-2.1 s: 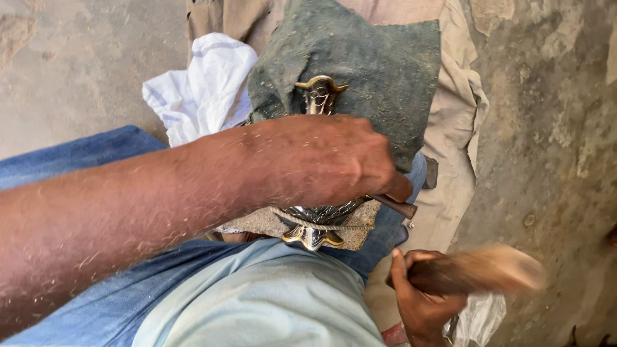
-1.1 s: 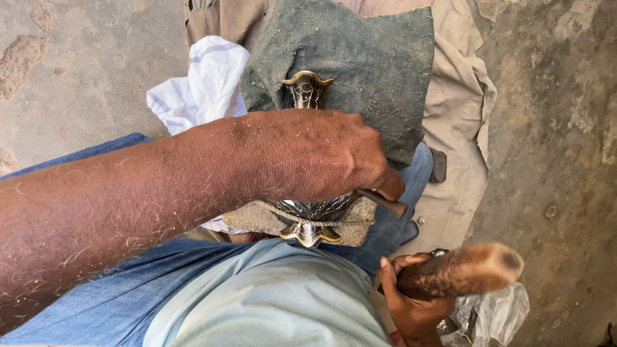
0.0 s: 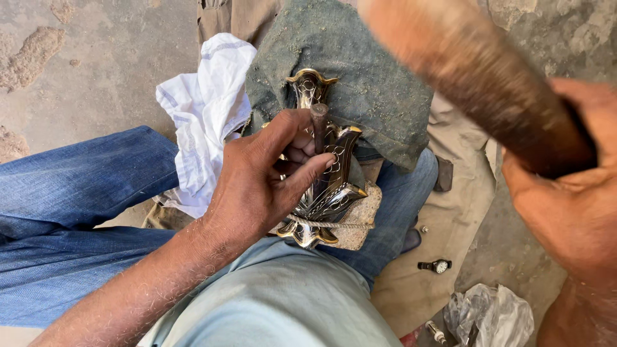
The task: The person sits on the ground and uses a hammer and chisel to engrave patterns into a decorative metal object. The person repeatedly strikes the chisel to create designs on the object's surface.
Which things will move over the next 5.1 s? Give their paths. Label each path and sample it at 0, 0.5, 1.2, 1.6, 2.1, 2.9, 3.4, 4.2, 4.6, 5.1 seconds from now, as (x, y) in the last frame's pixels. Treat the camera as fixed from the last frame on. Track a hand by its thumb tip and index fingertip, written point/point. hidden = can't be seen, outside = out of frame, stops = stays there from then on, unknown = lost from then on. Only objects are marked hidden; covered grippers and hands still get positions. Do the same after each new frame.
wooden mallet stick: (487, 82) (475, 101) (471, 229) (496, 229) (452, 216) (551, 119) (413, 82) (452, 82) (560, 134) (493, 225)
metal chisel: (319, 130) (344, 144) (376, 193) (385, 178) (384, 193) (341, 135) (290, 146) (338, 138) (371, 149) (377, 183)
left hand: (329, 165)/(316, 126) (339, 172)/(350, 129) (354, 179)/(397, 183) (367, 166)/(411, 164) (372, 175)/(417, 180) (339, 162)/(348, 123) (317, 159)/(286, 142) (337, 168)/(330, 125) (355, 175)/(375, 132) (351, 177)/(396, 174)
right hand: (492, 148)/(505, 117) (485, 168)/(488, 124) (428, 224)/(448, 219) (421, 227)/(438, 223) (422, 225)/(443, 214) (484, 178)/(508, 153) (513, 136)/(511, 88) (490, 133)/(481, 85) (483, 193)/(502, 168) (416, 227)/(432, 218)

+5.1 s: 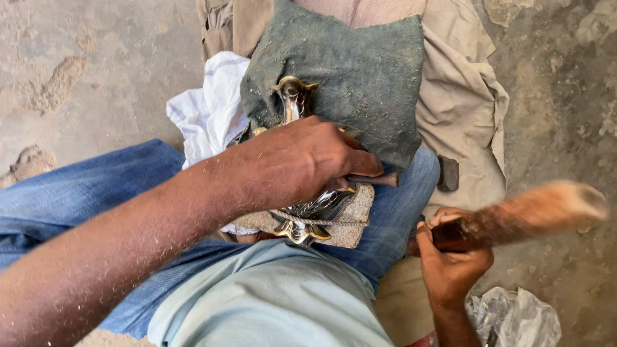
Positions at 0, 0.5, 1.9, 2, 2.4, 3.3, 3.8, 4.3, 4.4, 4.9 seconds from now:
wooden mallet stick: (506, 220) (450, 190) (508, 83) (579, 139) (382, 79) (551, 73) (533, 122) (493, 228) (442, 219) (432, 195)
metal chisel: (368, 179) (374, 170) (309, 130) (299, 136) (295, 144) (336, 131) (370, 143) (388, 168) (387, 167) (392, 163)
left hand: (343, 175)/(387, 169) (354, 157)/(396, 150) (323, 157)/(311, 127) (321, 152)/(294, 138) (320, 156)/(292, 140) (339, 157)/(334, 120) (352, 164)/(373, 129) (370, 165)/(405, 158) (367, 167)/(408, 160) (378, 156)/(409, 148)
right hand: (425, 225)/(439, 215) (417, 222)/(433, 206) (504, 160)/(513, 120) (512, 139)/(527, 111) (505, 121)/(481, 67) (515, 153)/(491, 111) (477, 189)/(493, 162) (413, 240)/(445, 217) (384, 250)/(409, 228) (414, 234)/(428, 225)

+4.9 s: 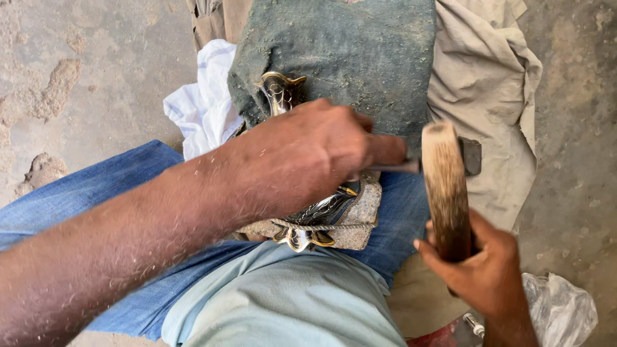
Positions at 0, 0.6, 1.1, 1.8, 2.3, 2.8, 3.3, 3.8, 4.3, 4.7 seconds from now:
wooden mallet stick: (446, 193) (527, 87) (533, 148) (486, 246) (529, 231) (552, 199) (461, 248) (474, 222) (498, 240) (450, 174)
metal chisel: (389, 167) (335, 133) (377, 131) (400, 178) (393, 154) (380, 146) (398, 192) (391, 165) (393, 174) (382, 142)
left hand: (372, 160)/(408, 149) (331, 163)/(330, 124) (360, 157)/(388, 105) (380, 163)/(417, 166) (375, 174)/(417, 139) (364, 169)/(401, 127) (376, 162)/(418, 174) (374, 160)/(422, 147) (383, 160)/(414, 162) (363, 159)/(404, 123)
right hand: (427, 237)/(441, 227) (487, 190)/(499, 166) (456, 214)/(480, 185) (403, 245)/(419, 242) (444, 223)/(461, 219) (463, 215)/(488, 200) (404, 245)/(419, 245) (401, 252)/(425, 229) (409, 245)/(425, 240) (449, 227)/(465, 216)

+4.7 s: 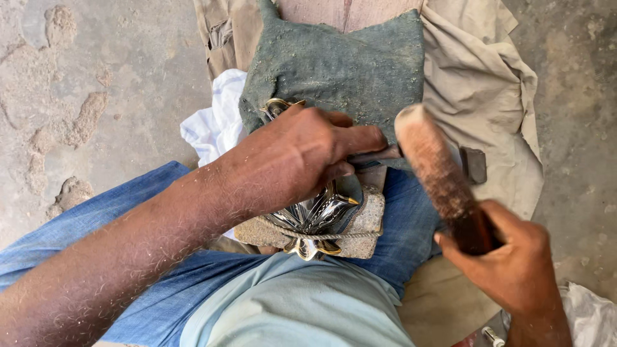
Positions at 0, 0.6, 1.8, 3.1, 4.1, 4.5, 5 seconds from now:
wooden mallet stick: (443, 183) (567, 163) (446, 226) (453, 212) outside (447, 61) (540, 51)
metal chisel: (371, 156) (347, 136) hidden (302, 122) (305, 116) (327, 108) (349, 111)
left hand: (355, 172)/(390, 138) (339, 165)/(342, 129) (206, 180)/(207, 155) (314, 152)/(304, 129) (326, 135)/(298, 110) (336, 138)/(324, 94) (345, 143)/(348, 95)
right hand: (445, 234)/(460, 223) (479, 198)/(498, 198) (419, 227)/(428, 222) (429, 219)/(439, 207) (469, 42)/outside (513, 107)/(498, 58) (511, 134)/(517, 74)

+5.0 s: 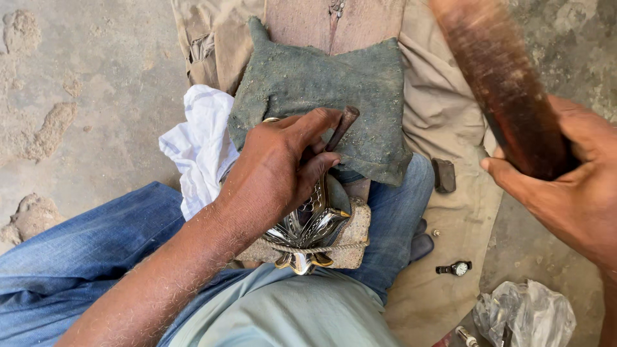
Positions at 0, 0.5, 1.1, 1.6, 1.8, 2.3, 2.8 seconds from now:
wooden mallet stick: (503, 87) (459, 133) (472, 194) (461, 232) (466, 230) (489, 166) (495, 171)
metal chisel: (339, 132) (323, 138) (372, 155) (370, 180) (375, 180) (365, 146) (340, 117)
left hand: (335, 162)/(339, 117) (327, 166)/(318, 131) (354, 180)/(394, 145) (352, 195)/(403, 178) (354, 191)/(398, 173) (344, 169)/(369, 133) (333, 150)/(341, 104)
right hand: (480, 156)/(485, 104) (504, 164)/(493, 110) (436, 248)/(460, 220) (442, 255)/(473, 234) (440, 252)/(470, 231) (464, 217)/(489, 174) (442, 162)/(452, 144)

